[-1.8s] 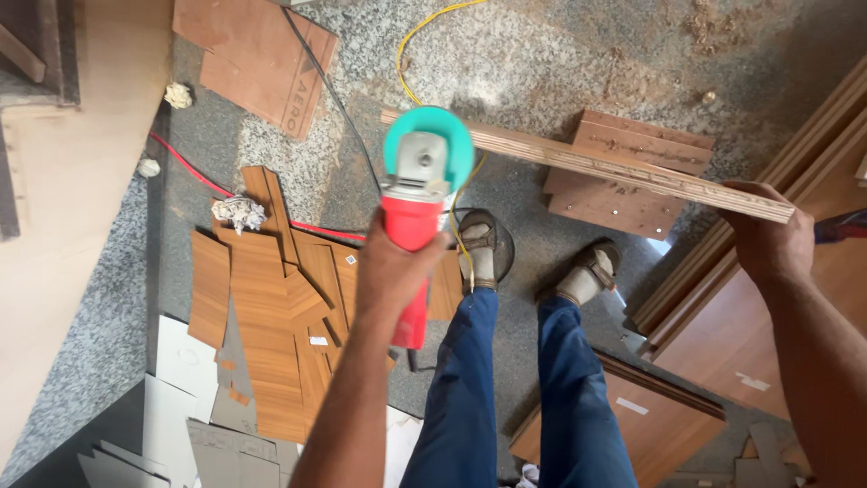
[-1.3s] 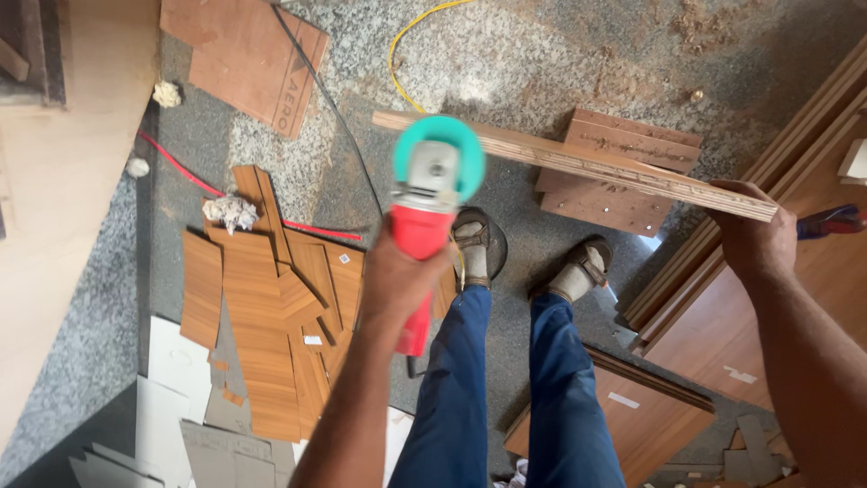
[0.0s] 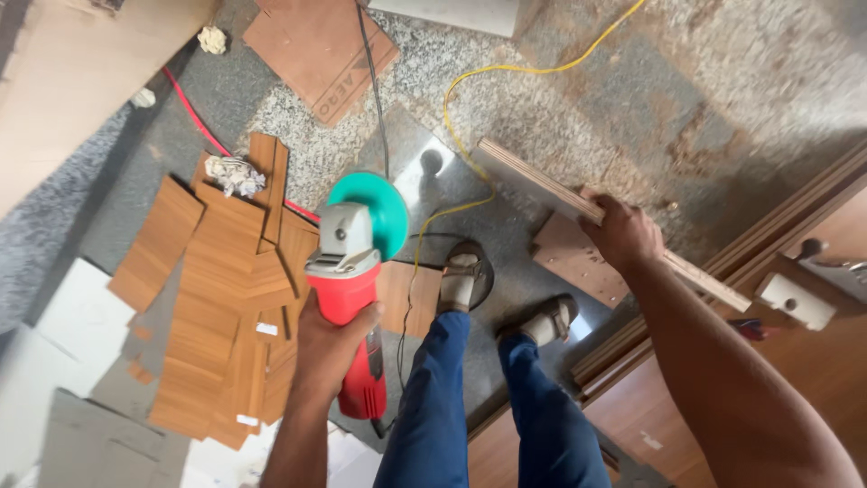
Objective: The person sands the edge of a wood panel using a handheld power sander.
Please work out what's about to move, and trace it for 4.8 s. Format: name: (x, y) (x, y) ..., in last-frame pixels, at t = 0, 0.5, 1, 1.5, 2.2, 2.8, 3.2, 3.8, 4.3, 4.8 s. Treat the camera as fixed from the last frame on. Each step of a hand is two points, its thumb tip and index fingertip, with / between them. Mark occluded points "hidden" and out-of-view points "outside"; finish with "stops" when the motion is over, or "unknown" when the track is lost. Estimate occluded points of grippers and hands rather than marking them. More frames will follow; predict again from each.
red power sander with teal disc: (347, 287) (336, 266) (361, 261) (357, 260) (372, 269) (347, 268) (330, 275) (271, 245) (267, 207) (362, 252)
plywood panel: (606, 224) (624, 233) (632, 241) (641, 237) (691, 275) (668, 267) (682, 277) (602, 220) (605, 223) (595, 211)
left hand: (379, 304)/(358, 274) (367, 287)/(346, 265) (390, 286)/(370, 257) (386, 285)/(367, 255) (399, 295)/(382, 263) (373, 296)/(358, 261) (359, 300)/(344, 269) (310, 274)/(263, 231) (322, 238)/(269, 186) (395, 283)/(368, 252)
right hand: (579, 219)/(597, 192) (642, 259)/(653, 239) (722, 315)/(733, 305) (718, 296)/(742, 278) (803, 367)/(815, 334) (763, 343)/(772, 328) (818, 375)/(838, 356) (687, 297)/(702, 281) (689, 295)/(701, 281) (681, 285)/(696, 272)

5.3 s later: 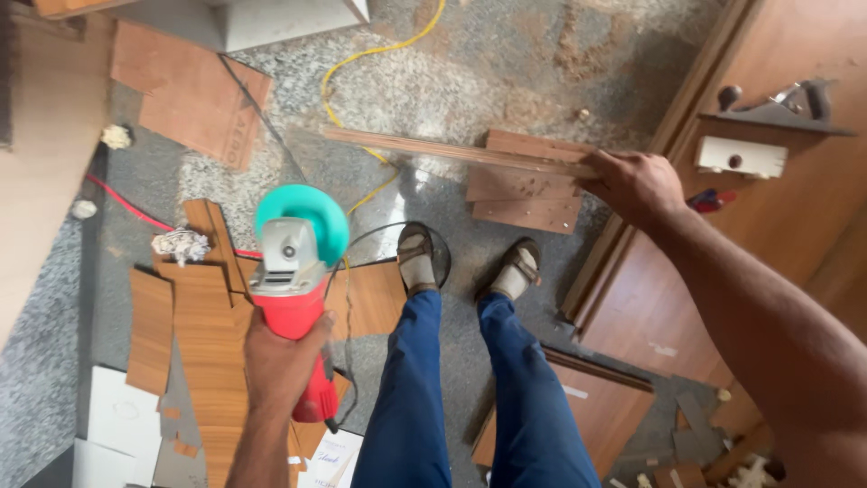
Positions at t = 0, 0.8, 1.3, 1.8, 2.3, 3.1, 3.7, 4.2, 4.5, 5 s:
red power sander with teal disc: (291, 301) (305, 303) (289, 308) (281, 311) (322, 297) (329, 292) (328, 286) (261, 309) (238, 308) (224, 300)
plywood panel: (474, 155) (430, 136) (422, 132) (468, 132) (465, 140) (469, 138) (474, 129) (450, 147) (447, 142) (447, 139)
left hand: (328, 314)/(301, 297) (337, 320)/(307, 305) (325, 319)/(296, 299) (320, 321)/(295, 308) (356, 309)/(331, 292) (362, 305)/(335, 286) (364, 300)/(340, 283) (298, 319)/(270, 295) (275, 316)/(246, 297) (262, 310)/(228, 287)
right hand: (577, 179)/(583, 159) (518, 154)/(536, 142) (520, 153)/(534, 144) (578, 155)/(588, 140) (575, 155)/(577, 140) (577, 171)/(589, 151) (603, 177)/(604, 157) (572, 163)/(567, 141) (582, 153)/(582, 133) (577, 153)/(577, 130)

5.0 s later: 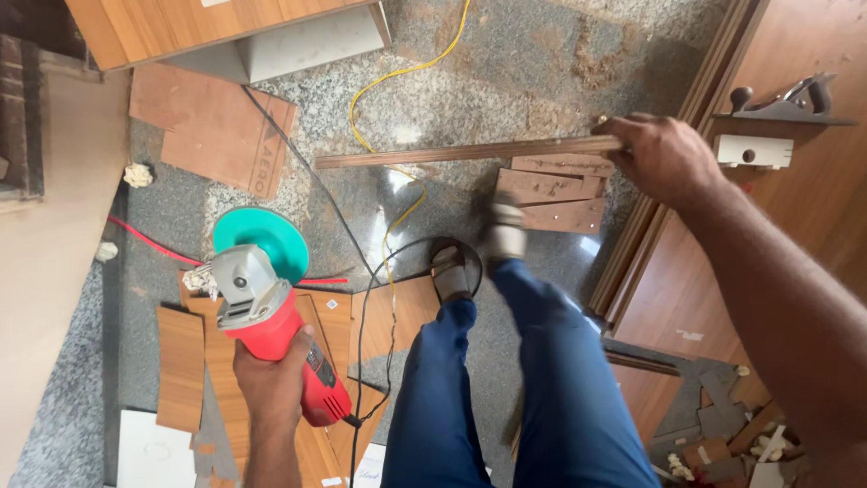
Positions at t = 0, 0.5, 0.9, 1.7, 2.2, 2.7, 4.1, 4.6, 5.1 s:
red power sander with teal disc: (268, 321) (276, 321) (302, 332) (525, 241) (580, 200) (476, 214) (433, 214) (538, 203) (571, 204)
plywood panel: (471, 152) (478, 158) (517, 141) (512, 130) (527, 139) (527, 143) (538, 140) (528, 148) (523, 137)
left hand: (306, 329)/(271, 308) (312, 331)/(284, 316) (339, 342)/(307, 322) (560, 252)/(524, 229) (610, 211)/(564, 202) (510, 219)/(472, 212) (469, 225)/(430, 217) (566, 212)/(521, 199) (602, 212)/(556, 202)
right hand: (600, 155)/(597, 134) (601, 161)/(598, 139) (649, 154)/(650, 134) (630, 137)/(635, 119) (631, 136)/(640, 125) (630, 142)/(641, 131) (638, 140)/(647, 134) (631, 141)/(643, 132) (631, 138)/(644, 127)

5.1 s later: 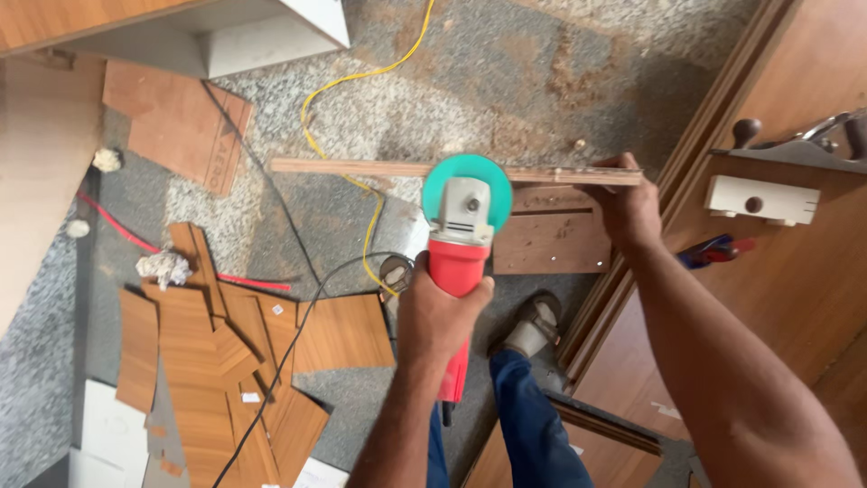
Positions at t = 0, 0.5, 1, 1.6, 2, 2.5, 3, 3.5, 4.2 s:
red power sander with teal disc: (458, 266) (488, 258) (532, 256) (572, 239) (562, 238) (552, 238) (545, 244) (551, 240) (569, 235)
plywood panel: (457, 171) (449, 166) (443, 166) (436, 168) (439, 169) (440, 165) (441, 169) (439, 165) (440, 160)
left hand: (488, 281)/(447, 260) (520, 277)/(481, 250) (566, 277)/(522, 249) (601, 266)/(556, 229) (592, 265)/(547, 229) (587, 263)/(541, 234) (580, 266)/(535, 238) (585, 266)/(540, 237) (598, 264)/(554, 234)
right hand: (578, 182)/(599, 170) (581, 178)/(596, 165) (588, 176)/(594, 162) (605, 170)/(596, 168) (600, 175)/(596, 166) (596, 173)/(595, 165) (591, 179)/(592, 164) (592, 176)/(591, 163) (598, 174)/(597, 157)

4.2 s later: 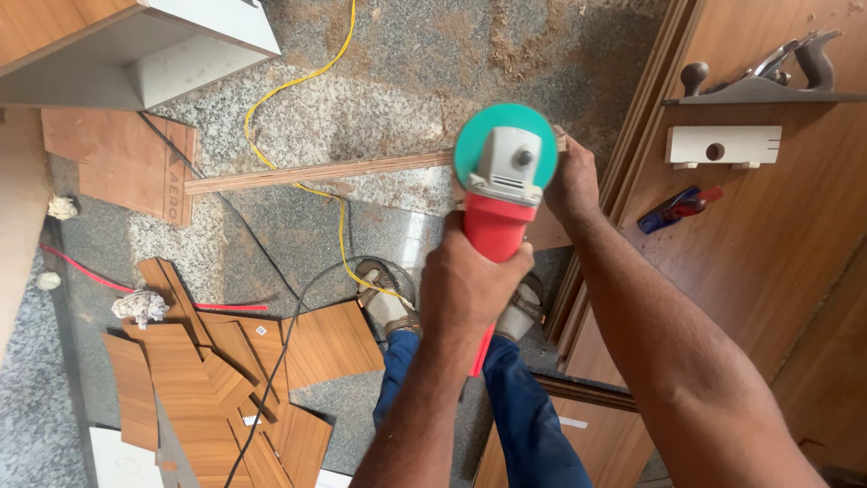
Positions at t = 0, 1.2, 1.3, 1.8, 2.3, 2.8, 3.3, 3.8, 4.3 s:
red power sander with teal disc: (496, 224) (440, 246) (419, 252) (445, 252) (468, 249) (484, 237) (496, 230) (475, 238) (480, 216)
left hand: (527, 250)/(483, 225) (476, 259)/(432, 241) (459, 260)/(418, 242) (481, 265)/(440, 249) (501, 269)/(458, 249) (517, 259)/(471, 236) (529, 254)/(485, 231) (511, 258)/(467, 235) (518, 234)/(470, 214)
right hand: (537, 152)/(535, 134) (519, 157)/(528, 138) (519, 155)/(529, 137) (518, 157)/(528, 138) (522, 153)/(530, 136) (534, 150)/(535, 129) stops

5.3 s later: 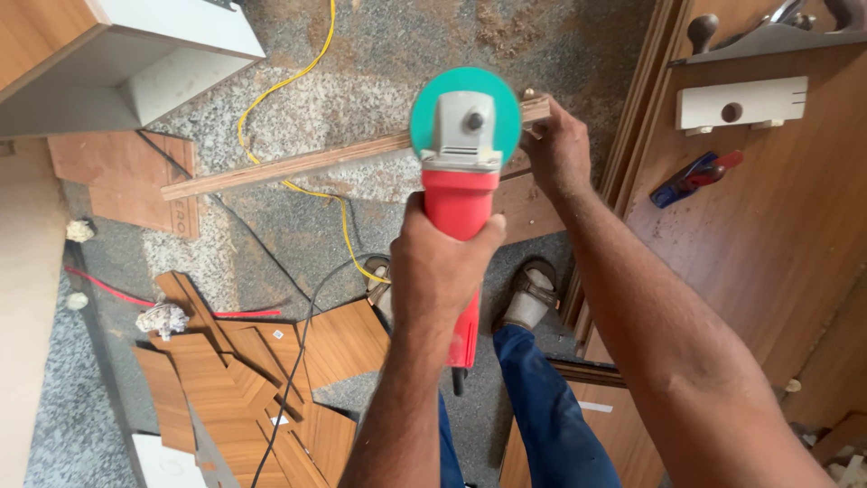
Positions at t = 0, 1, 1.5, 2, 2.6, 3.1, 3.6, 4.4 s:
red power sander with teal disc: (459, 201) (445, 220) (426, 237) (441, 237) (476, 218) (476, 210) (405, 227) (380, 247)
plywood panel: (358, 150) (370, 150) (368, 147) (369, 147) (370, 153) (371, 153) (380, 156) (382, 154)
left hand: (502, 216)/(452, 198) (479, 237)/(434, 217) (463, 253)/(421, 236) (478, 252)/(435, 235) (513, 241)/(466, 220) (512, 235)/(464, 212) (443, 241)/(402, 223) (416, 254)/(376, 237)

